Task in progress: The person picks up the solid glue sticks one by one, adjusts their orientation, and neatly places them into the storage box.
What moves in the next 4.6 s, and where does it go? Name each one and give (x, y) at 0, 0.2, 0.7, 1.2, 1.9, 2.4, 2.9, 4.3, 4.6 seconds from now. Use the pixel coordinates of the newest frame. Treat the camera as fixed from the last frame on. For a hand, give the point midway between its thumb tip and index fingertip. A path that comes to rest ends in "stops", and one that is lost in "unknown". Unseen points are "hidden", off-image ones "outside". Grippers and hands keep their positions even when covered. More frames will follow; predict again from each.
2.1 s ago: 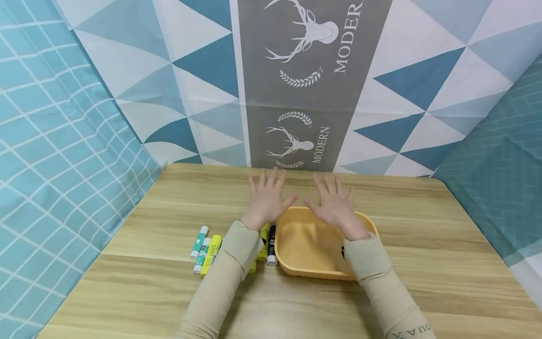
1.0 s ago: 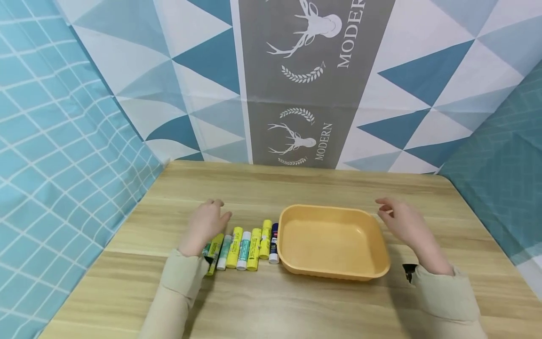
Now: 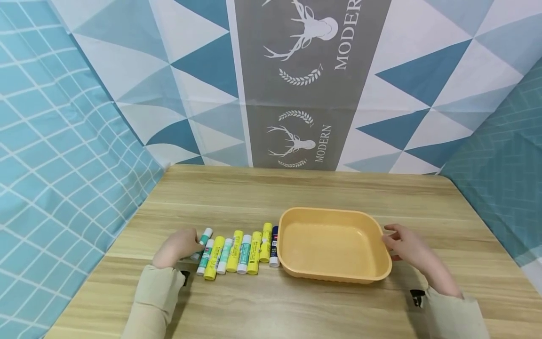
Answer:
white and teal glue stick: (202, 242) (203, 242) (204, 242) (203, 242) (210, 223) (221, 223) (239, 228) (301, 240) (313, 249)
left hand: (192, 250) (192, 250) (191, 251) (192, 250) (207, 229) (219, 230) (235, 235) (298, 235) (311, 245)
right hand: (380, 234) (378, 235) (374, 239) stops

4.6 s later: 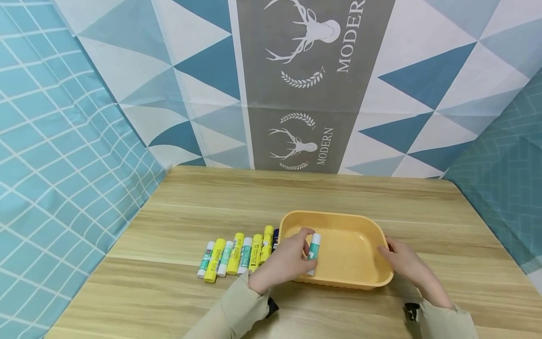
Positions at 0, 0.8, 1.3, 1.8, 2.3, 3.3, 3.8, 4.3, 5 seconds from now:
white and teal glue stick: (313, 253) (333, 253) (348, 249) (361, 251) (366, 254) (372, 265) hidden hidden (367, 266)
left hand: (311, 249) (332, 251) (348, 248) (360, 248) (366, 252) (373, 265) (373, 268) unknown

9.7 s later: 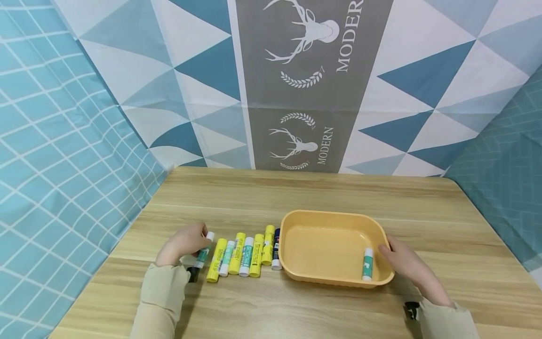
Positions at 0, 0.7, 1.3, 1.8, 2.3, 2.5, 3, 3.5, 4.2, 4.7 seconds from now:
white and teal glue stick: (205, 250) (234, 235) (269, 226) (299, 231) (319, 235) (319, 237) (334, 246) (343, 246) (353, 245) (355, 252)
left hand: (201, 244) (233, 225) (268, 215) (300, 220) (316, 224) (318, 227) (333, 235) (343, 236) (355, 236) (355, 248)

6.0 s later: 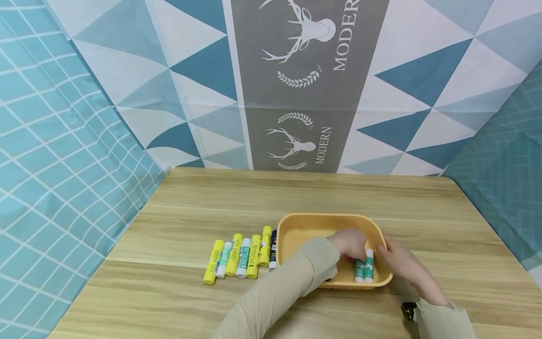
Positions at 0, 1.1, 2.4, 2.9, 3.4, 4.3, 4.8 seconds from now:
left hand: (358, 261) (360, 258) (353, 246) (339, 229) (315, 220) (260, 223) (240, 227)

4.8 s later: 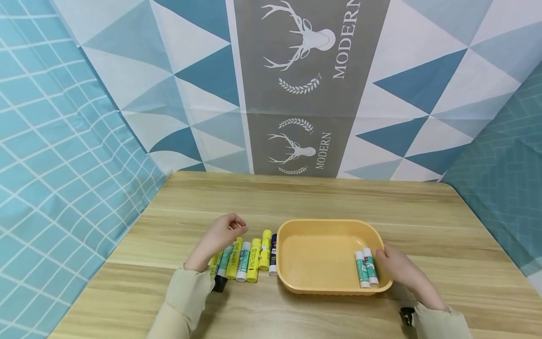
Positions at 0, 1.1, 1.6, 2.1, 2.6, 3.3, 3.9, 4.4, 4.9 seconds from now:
yellow glue stick: (214, 264) (214, 264) (214, 265) (214, 265) (213, 264) (213, 251) (218, 237) (225, 232) (240, 227)
left hand: (240, 230) (214, 248) (211, 259) (212, 259) (210, 260) (211, 247) (215, 229) (224, 224) (241, 221)

